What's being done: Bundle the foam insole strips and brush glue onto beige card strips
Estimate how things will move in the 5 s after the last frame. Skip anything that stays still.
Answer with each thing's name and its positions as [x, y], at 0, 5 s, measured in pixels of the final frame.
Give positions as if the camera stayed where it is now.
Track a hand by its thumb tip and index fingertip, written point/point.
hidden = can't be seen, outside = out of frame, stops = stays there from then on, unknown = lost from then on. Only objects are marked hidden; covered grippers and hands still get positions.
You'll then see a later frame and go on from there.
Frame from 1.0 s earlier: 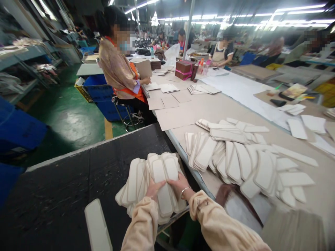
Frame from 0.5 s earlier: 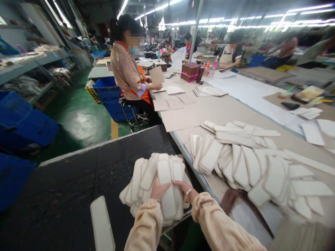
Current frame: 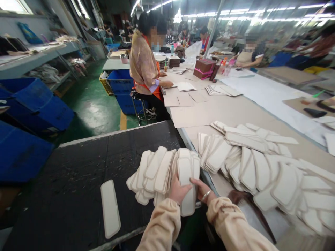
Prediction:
stack of white foam insole strips: [187, 180] outside
left hand: [191, 185]/[183, 173] outside
right hand: [191, 179]/[185, 177] outside

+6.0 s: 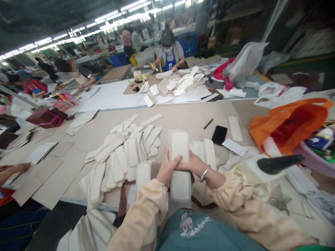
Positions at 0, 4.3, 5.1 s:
stack of white foam insole strips: [180, 155] [137, 220] [138, 216]
left hand: [181, 155]/[175, 148] [111, 197]/[134, 188] [113, 192]/[134, 182]
right hand: [174, 166]/[175, 148] outside/[148, 217] [152, 227]/[141, 212]

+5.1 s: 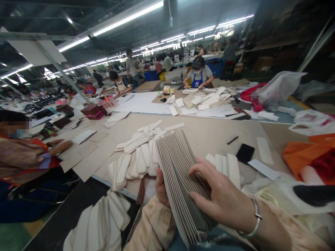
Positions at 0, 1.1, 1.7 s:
right hand: [197, 193]/[190, 179] [184, 204]/[187, 189] [192, 196]/[184, 175]

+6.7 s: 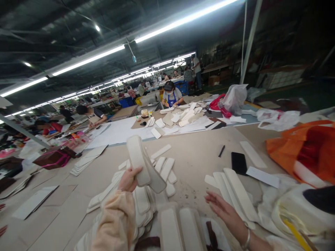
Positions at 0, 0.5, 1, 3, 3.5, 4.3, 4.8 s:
small bunch of foam insole strips: [143, 165] [156, 185] [193, 246] hidden hidden hidden hidden
left hand: [143, 167]/[144, 165] [168, 195]/[161, 177] outside/[216, 245] outside outside outside outside
right hand: [211, 203]/[207, 193] [203, 190]/[184, 185] [232, 225]/[204, 209] unknown

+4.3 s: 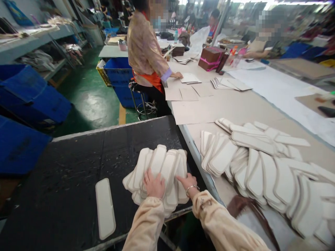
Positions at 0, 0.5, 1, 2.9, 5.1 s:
stack of white foam insole strips: [171, 174] [167, 171] [170, 174] hidden outside
right hand: [176, 176]/[185, 175] [167, 175]/[179, 167] [171, 178]/[177, 171] unknown

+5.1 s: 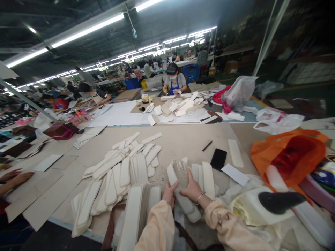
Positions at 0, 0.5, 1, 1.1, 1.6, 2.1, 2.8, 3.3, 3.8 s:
stack of white foam insole strips: [183, 187] [180, 176] [183, 177] [183, 175] [179, 172] [152, 246] outside outside outside
left hand: [177, 182]/[176, 178] [184, 192]/[181, 179] [188, 192]/[180, 174] [188, 190]/[181, 173] [185, 180]/[175, 167] [125, 224]/[158, 206] outside outside outside
right hand: [182, 191]/[190, 169] [183, 191]/[187, 166] [182, 192]/[186, 171] [182, 190]/[186, 171] [180, 186]/[183, 172] outside/[150, 215] unknown

